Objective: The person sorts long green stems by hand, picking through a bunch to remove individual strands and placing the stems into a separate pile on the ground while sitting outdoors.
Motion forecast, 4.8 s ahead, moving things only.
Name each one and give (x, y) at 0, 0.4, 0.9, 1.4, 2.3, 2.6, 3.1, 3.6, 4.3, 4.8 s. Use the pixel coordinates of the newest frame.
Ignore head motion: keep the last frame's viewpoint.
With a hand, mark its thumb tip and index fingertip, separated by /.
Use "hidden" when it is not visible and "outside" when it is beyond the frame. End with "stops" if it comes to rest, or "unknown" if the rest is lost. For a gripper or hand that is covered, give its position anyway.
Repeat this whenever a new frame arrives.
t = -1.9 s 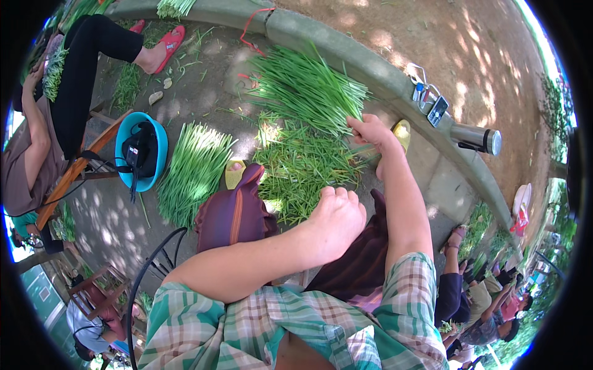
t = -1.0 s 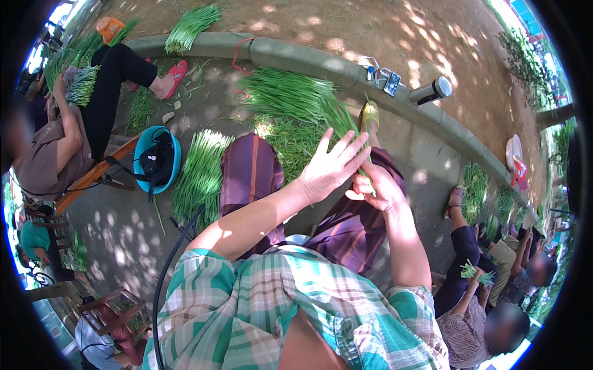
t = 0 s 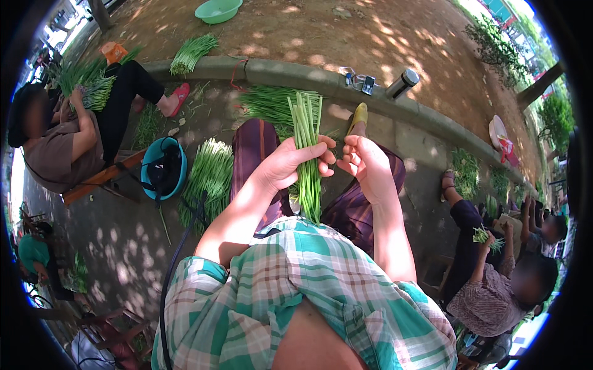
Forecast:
bunch of long green stems: (307, 155) (301, 165) (282, 162) (277, 162) (300, 158) (299, 159) (296, 161) (291, 160) (284, 159) (293, 159)
small bunch of green stems: hidden hidden (345, 122) (365, 113) (352, 123) (356, 127) (355, 130) (357, 126) (379, 118) (334, 156)
left hand: (322, 145)/(332, 144) (316, 160)/(331, 157) (282, 134)/(291, 130) (284, 137)/(288, 135) (323, 153)/(325, 154) (321, 155)/(324, 157) (316, 153)/(322, 158) (312, 151)/(313, 151) (303, 141)/(302, 137) (311, 155)/(318, 142)
right hand: (364, 138)/(348, 141) (315, 129)/(311, 133) (377, 95)/(366, 93) (414, 106)/(405, 102) (396, 92)/(387, 92) (392, 93)/(387, 95) (401, 95)/(395, 97) (401, 101)/(396, 102) (418, 111)/(410, 109) (320, 123)/(314, 128)

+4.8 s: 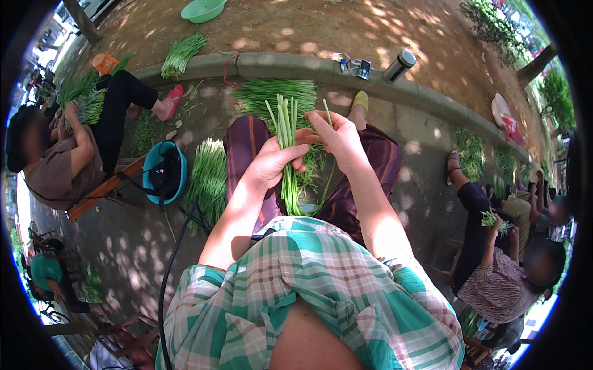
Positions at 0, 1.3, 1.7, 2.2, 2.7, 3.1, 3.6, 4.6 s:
bunch of long green stems: (288, 154) (274, 148) (282, 150) (291, 152) (294, 153) (289, 152) (298, 153) (292, 150)
small bunch of green stems: (332, 148) (373, 122) (373, 118) (363, 118) (357, 119) (356, 119) (352, 120) (345, 120)
left hand: (307, 148)/(314, 134) (288, 126)/(292, 127) (301, 133)/(302, 133) (315, 144)/(315, 143) (319, 147)/(317, 141) (308, 135)/(312, 137) (324, 147)/(322, 146) (308, 131)/(306, 133)
right hand: (313, 114)/(308, 120) (404, 87)/(394, 87) (403, 85)/(393, 86) (394, 84)/(385, 86) (385, 85)/(377, 88) (384, 85)/(374, 87) (375, 86)/(365, 88) (373, 94)/(363, 95)

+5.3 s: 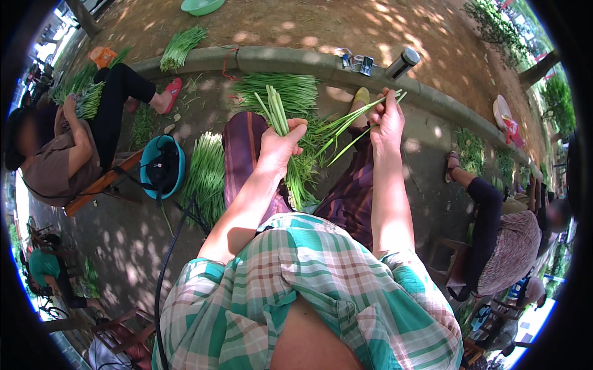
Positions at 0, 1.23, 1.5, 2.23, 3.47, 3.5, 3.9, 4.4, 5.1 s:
bunch of long green stems: (286, 146) (285, 142) (294, 141) (290, 142) (301, 144) (301, 145) (297, 149) (291, 150) (276, 150)
small bunch of green stems: (359, 116) (375, 117) (373, 118) (372, 116) (351, 106) (351, 106) (377, 103) (394, 110) (403, 118)
left hand: (306, 127)/(303, 124) (304, 124)/(302, 123) (320, 132)/(316, 123) (309, 126)/(308, 127) (326, 127)/(320, 125) (326, 128)/(320, 126) (321, 137)/(324, 144) (316, 144)/(316, 146) (298, 135)/(297, 135)
right hand: (392, 91)/(383, 91) (415, 106)/(408, 103) (413, 105)/(407, 102) (413, 104)/(406, 102) (386, 86)/(376, 87) (386, 86)/(376, 86) (425, 84)/(417, 84) (449, 99)/(442, 97) (454, 111)/(448, 105)

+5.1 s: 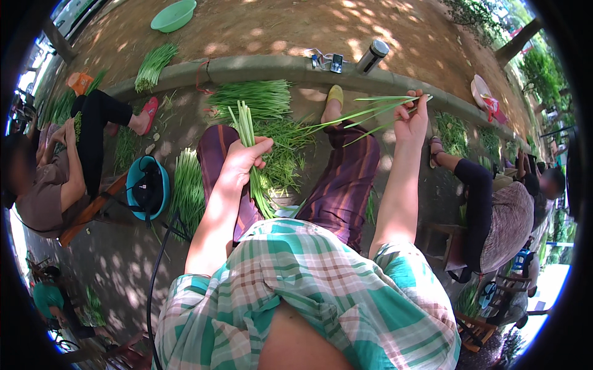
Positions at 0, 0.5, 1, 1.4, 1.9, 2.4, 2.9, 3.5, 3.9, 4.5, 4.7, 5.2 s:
bunch of long green stems: (250, 159) (240, 160) (257, 154) (263, 155) (263, 154) (247, 154) (270, 154) (273, 154) (271, 153) (256, 153) (256, 152) (251, 153)
small bunch of green stems: (375, 111) (367, 115) (322, 137) (297, 142) (310, 137) (341, 117) (343, 118) (335, 122) (337, 125) (353, 125) stops
left hand: (270, 141)/(269, 142) (252, 135)/(250, 133) (278, 140)/(276, 132) (288, 147)/(288, 137) (276, 134)/(284, 133) (257, 131)/(261, 131) (296, 145)/(291, 142) (297, 141)/(296, 142) (296, 147)/(295, 147) (279, 144)/(278, 144) (278, 143)/(277, 143) (270, 136)/(268, 138)
right hand: (426, 97)/(420, 91) (413, 94)/(401, 90) (341, 97)/(328, 103) (276, 119)/(274, 122) (288, 112)/(288, 115) (362, 78)/(358, 83) (370, 82)/(366, 90) (353, 85)/(352, 95) (362, 87)/(360, 97) (390, 94)/(387, 101) stops

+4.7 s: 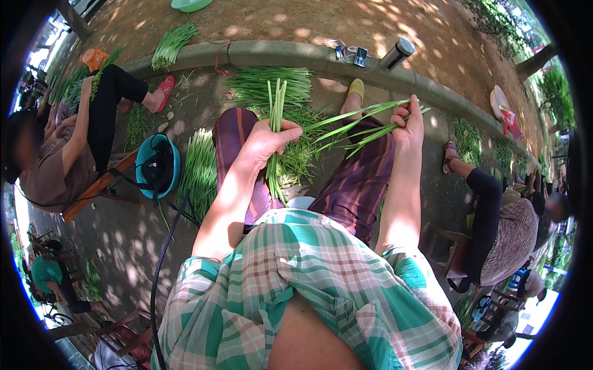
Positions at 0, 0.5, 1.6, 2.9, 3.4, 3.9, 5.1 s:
bunch of long green stems: (275, 139) (269, 139) (290, 145) (276, 130) (261, 123) (276, 136) (284, 140)
small bunch of green stems: (375, 122) (374, 120) (370, 119) (379, 115) (399, 122) (360, 126) (327, 138)
left hand: (300, 131)/(298, 131) (291, 123)/(288, 125) (314, 137)/(312, 137) (282, 104)/(289, 107) (273, 92)/(270, 86) (300, 122)/(298, 106) (299, 122)/(306, 119)
right hand: (415, 95)/(411, 103) (417, 96)/(411, 103) (410, 90)/(405, 98) (416, 98)/(409, 104) (434, 114)/(426, 113) (380, 94)/(364, 98) (308, 112)/(308, 116)

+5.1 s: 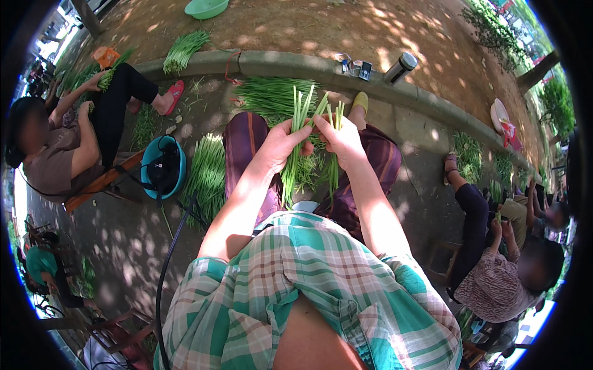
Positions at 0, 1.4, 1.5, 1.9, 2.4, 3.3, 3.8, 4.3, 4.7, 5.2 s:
bunch of long green stems: (294, 143) (268, 132) (267, 128) (305, 133) (279, 130) (279, 126) (282, 127) (306, 133) (304, 136) (280, 128)
small bunch of green stems: (334, 143) (370, 131) (370, 133) (359, 131) (374, 128) (381, 131) (380, 132) (354, 132) (341, 137) (354, 138)
left hand: (309, 126)/(314, 124) (265, 103)/(273, 103) (269, 102)/(275, 103) (333, 129)/(330, 124) (296, 114)/(296, 116) (302, 115)/(299, 115) (305, 117)/(302, 117) (333, 131)/(330, 128) (326, 132)/(323, 131) (297, 112)/(295, 112)
right hand: (317, 118)/(316, 122) (400, 103)/(390, 104) (398, 104)/(388, 104) (371, 101)/(363, 104) (412, 100)/(402, 100) (421, 113)/(413, 107) (416, 110)/(406, 106) (372, 104)/(362, 108) (353, 109)/(345, 115) (388, 112)/(378, 112)

